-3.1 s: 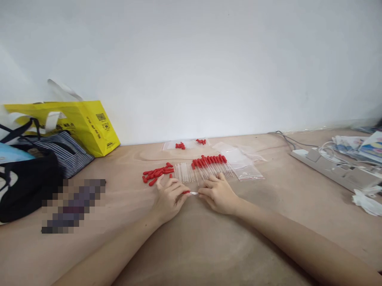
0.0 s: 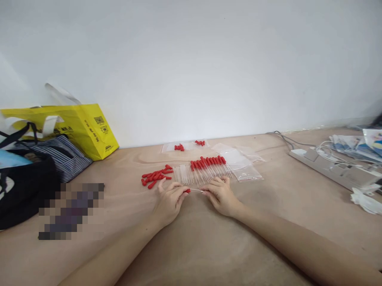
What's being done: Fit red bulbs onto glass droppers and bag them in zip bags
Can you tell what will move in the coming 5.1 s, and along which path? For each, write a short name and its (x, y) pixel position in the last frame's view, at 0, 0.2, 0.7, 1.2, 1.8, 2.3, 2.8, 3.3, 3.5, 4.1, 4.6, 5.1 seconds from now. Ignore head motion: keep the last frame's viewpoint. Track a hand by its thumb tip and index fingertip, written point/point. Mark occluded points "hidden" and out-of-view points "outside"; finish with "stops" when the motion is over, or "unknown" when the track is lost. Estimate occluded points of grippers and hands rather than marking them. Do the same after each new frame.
red rubber bulb: (186, 191) (186, 191) (188, 197) (188, 198) (186, 195) (185, 193) (194, 164) (196, 164) hidden hidden hidden hidden
clear glass dropper tube: (199, 190) (198, 191) (198, 195) (196, 197) (197, 193) (197, 193) (200, 172) (201, 172) hidden hidden hidden hidden
red rubber bulb: hidden hidden hidden hidden hidden hidden hidden (152, 184) (152, 185) (167, 190) (180, 195) (182, 192)
clear glass dropper tube: hidden hidden hidden hidden hidden hidden hidden hidden hidden (191, 175) (203, 194) (201, 193)
left hand: (186, 192)/(190, 191) (186, 193)/(189, 193) (189, 196)/(191, 200) (190, 198)/(192, 201) (189, 196)/(190, 195) (188, 194)/(189, 196) (167, 183)/(161, 179) (158, 184)/(154, 184) (157, 184)/(153, 185) (165, 186)/(168, 184) (182, 196)/(185, 196) (183, 193)/(185, 194)
right hand: (205, 192)/(200, 192) (203, 194)/(199, 194) (206, 195)/(200, 196) (199, 196)/(197, 200) (200, 195)/(197, 195) (200, 195)/(196, 197) (202, 172)/(201, 173) (200, 168)/(203, 170) (194, 174)/(196, 175) (191, 174)/(194, 176) (212, 194)/(214, 196) (204, 194)/(206, 193)

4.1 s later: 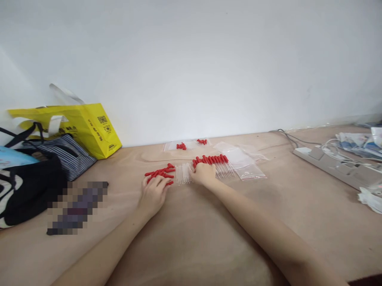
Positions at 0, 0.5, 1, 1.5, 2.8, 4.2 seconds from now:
red rubber bulb: (169, 189) (183, 193) (185, 191) (187, 191) (190, 195) (186, 195)
clear glass dropper tube: (193, 173) (205, 193) (204, 191) (201, 188) (201, 192) (197, 193)
left hand: (167, 185)/(171, 182) (184, 195)/(187, 194) (186, 191)/(187, 192) (187, 192)/(190, 191) (191, 195)/(193, 195) (190, 195)/(193, 194)
right hand: (193, 173)/(196, 175) (214, 193)/(217, 194) (206, 192)/(209, 191) (207, 188)/(208, 190) (204, 192)/(201, 195) (200, 193)/(198, 194)

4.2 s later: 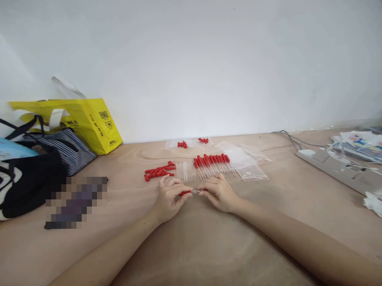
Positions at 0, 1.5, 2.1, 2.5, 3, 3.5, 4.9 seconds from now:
red rubber bulb: (170, 174) (169, 175) (172, 178) (183, 186) (193, 194) (192, 191) (186, 191)
clear glass dropper tube: hidden (189, 173) (186, 172) (201, 169) (208, 183) (203, 190) (199, 190)
left hand: (190, 194)/(193, 193) (167, 174)/(168, 174) (169, 178)/(170, 178) (181, 187)/(185, 186) (192, 194)/(195, 194) stops
right hand: (201, 192)/(198, 193) (188, 169)/(191, 171) (187, 169)/(190, 170) (204, 172)/(205, 176) (218, 186)/(209, 183) (210, 192)/(205, 193) (202, 189)/(199, 192)

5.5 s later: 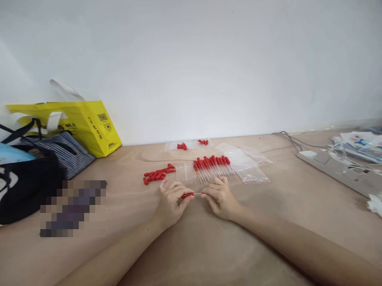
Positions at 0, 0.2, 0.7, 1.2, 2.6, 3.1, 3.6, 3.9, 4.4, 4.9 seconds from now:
red rubber bulb: (187, 195) (189, 196) (188, 195) (193, 180) hidden hidden hidden hidden hidden hidden
clear glass dropper tube: (200, 194) (201, 195) (200, 195) (204, 186) hidden hidden hidden hidden hidden hidden
red rubber bulb: hidden hidden hidden (171, 171) (170, 168) (174, 184) (180, 197) stops
clear glass dropper tube: hidden hidden hidden hidden (192, 174) (192, 173) (205, 196) (204, 187) (203, 190) (201, 188)
left hand: (192, 195)/(193, 196) (194, 196)/(194, 197) (194, 196)/(194, 197) (188, 191)/(187, 181) (171, 169)/(172, 171) (174, 184)/(174, 185) (181, 197)/(183, 196) stops
right hand: (203, 195)/(203, 198) (203, 195)/(202, 198) (201, 195)/(201, 199) (206, 186)/(206, 189) (194, 173)/(195, 173) (193, 172)/(197, 174) (212, 196)/(214, 197) (209, 188)/(209, 189) (208, 190)/(210, 191) (204, 189)/(207, 186)

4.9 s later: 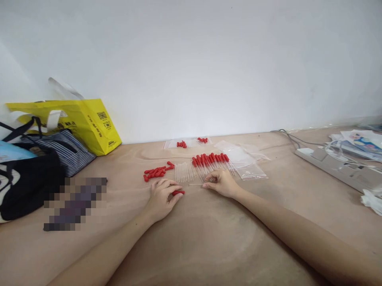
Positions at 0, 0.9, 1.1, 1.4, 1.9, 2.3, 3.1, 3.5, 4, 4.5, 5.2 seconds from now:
red rubber bulb: (179, 192) (182, 189) (182, 189) (182, 191) (187, 195) (186, 192) (186, 195) (184, 194) (199, 162) hidden hidden
clear glass dropper tube: (200, 185) (197, 186) (196, 188) (196, 190) (198, 193) (199, 190) (197, 193) (197, 194) (203, 170) hidden hidden
left hand: (180, 193)/(182, 190) (185, 190)/(185, 192) (185, 190)/(186, 190) (185, 191)/(187, 192) (190, 194)/(191, 198) (188, 195)/(189, 191) (190, 195)/(190, 198) (188, 194)/(188, 196) (170, 180)/(169, 175) (165, 179)/(164, 176) (165, 170)/(164, 169)
right hand: (203, 186)/(206, 183) (205, 189)/(199, 187) (202, 191)/(198, 191) (203, 193)/(197, 192) (204, 193)/(198, 194) (205, 189)/(202, 191) (200, 193)/(199, 196) (200, 196)/(198, 196) (202, 172)/(201, 174) (218, 162)/(219, 159) (197, 170)/(198, 172)

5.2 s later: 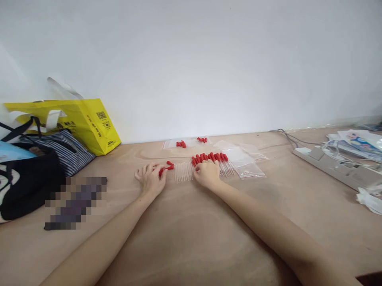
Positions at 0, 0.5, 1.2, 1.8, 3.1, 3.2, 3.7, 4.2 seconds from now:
red rubber bulb: (170, 163) (169, 161) (177, 192) (179, 188) (186, 191) (187, 193) (189, 194) (182, 190)
clear glass dropper tube: hidden (191, 170) (203, 191) (201, 191) (196, 190) stops
left hand: (165, 170)/(164, 169) (168, 163)/(170, 164) (176, 193)/(175, 194) (182, 189)/(183, 191) (186, 191)/(189, 194) (187, 193)/(189, 195) (188, 194)/(190, 197) (185, 194)/(186, 191)
right hand: (197, 170)/(198, 172) (195, 170)/(194, 170) (213, 190)/(215, 190) (205, 190)/(208, 189) (202, 193)/(198, 193) (202, 193)/(198, 194) (197, 193)/(196, 197) (198, 191)/(197, 194)

